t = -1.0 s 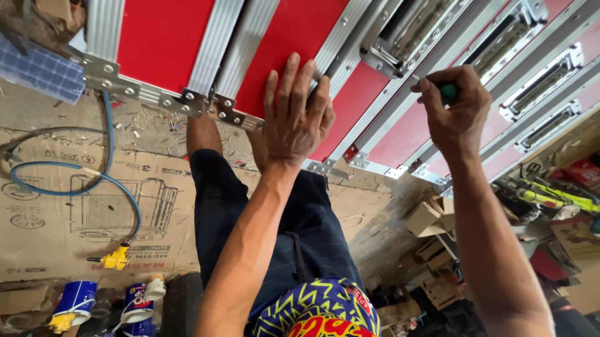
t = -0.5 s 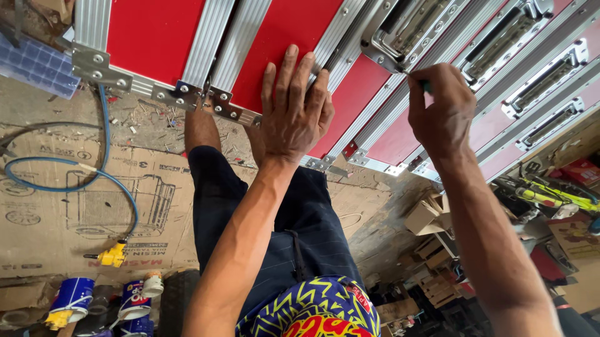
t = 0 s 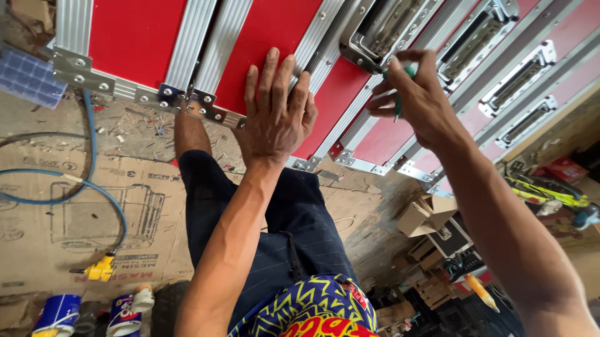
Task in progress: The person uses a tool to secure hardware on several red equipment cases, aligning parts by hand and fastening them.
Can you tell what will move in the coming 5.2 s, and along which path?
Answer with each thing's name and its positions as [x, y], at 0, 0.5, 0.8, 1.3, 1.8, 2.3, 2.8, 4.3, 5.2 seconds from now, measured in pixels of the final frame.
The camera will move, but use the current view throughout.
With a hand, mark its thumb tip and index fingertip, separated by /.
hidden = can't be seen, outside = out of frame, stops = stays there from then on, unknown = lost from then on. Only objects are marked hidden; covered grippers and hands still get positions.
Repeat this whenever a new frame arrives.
green three-way socket wrench: [401, 86] [408, 71] [405, 79] [396, 94] [397, 96] [397, 98] [444, 101] [442, 91] [437, 85]
left hand: [310, 93]/[305, 72] [313, 90]/[309, 70] [314, 91]/[309, 74] [310, 91]/[307, 72] [312, 102]/[309, 82] [302, 100]/[300, 75] [329, 111]/[327, 91] [385, 128]/[391, 118] [382, 130]/[388, 119]
right hand: [393, 78]/[405, 52] [403, 62]/[430, 15] [412, 109]/[394, 80] [402, 75]/[416, 60] [382, 100]/[396, 94] [399, 74]/[385, 104] [430, 87]/[434, 90] [468, 106]/[459, 101] [437, 92]/[450, 126]

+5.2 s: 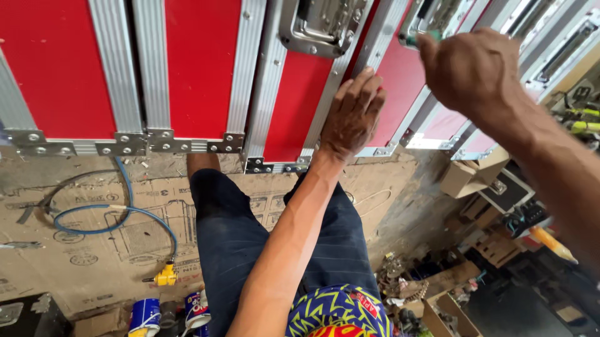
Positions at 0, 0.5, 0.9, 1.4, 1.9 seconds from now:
right hand: [427, 48]/[453, 83] [419, 58]/[419, 26] [445, 36]/[447, 2] [425, 44]/[434, 17] [401, 81]/[405, 63]

